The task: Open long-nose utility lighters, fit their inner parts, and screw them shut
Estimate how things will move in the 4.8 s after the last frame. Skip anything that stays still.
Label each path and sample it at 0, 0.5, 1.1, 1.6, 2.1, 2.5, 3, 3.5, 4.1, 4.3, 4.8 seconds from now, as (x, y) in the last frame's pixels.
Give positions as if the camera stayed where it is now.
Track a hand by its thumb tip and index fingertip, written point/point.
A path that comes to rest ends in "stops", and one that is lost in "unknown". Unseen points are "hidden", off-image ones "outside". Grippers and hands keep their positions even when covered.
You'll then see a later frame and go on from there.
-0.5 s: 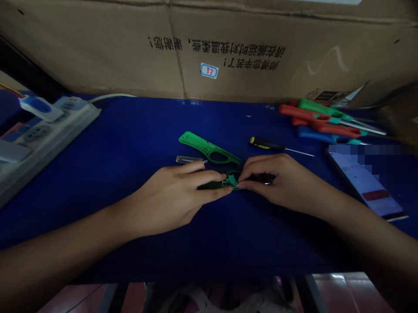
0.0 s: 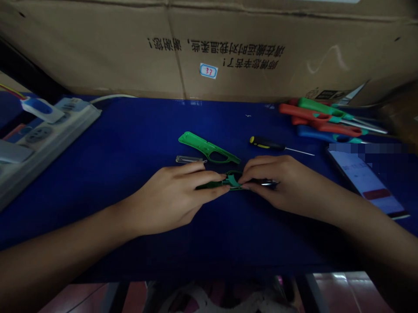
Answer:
clear lighter fuel tank: (191, 160) (191, 160) (191, 160) (189, 161) (199, 173) (210, 184) stops
left hand: (205, 190)/(232, 186) (201, 191)/(230, 187) (206, 191)/(234, 188) (198, 164)/(205, 158) (204, 176)/(213, 171) (214, 190)/(225, 184) (213, 190)/(227, 184) (212, 190)/(227, 183) (214, 189)/(225, 185) stops
right hand: (247, 183)/(238, 188) (246, 183)/(239, 188) (247, 184)/(242, 189) (237, 188)/(231, 185) (237, 187)/(233, 188) (238, 186)/(233, 188) (238, 186)/(233, 187) (238, 186)/(232, 187) (237, 185)/(230, 187) (237, 184)/(230, 187) (234, 185)/(227, 188)

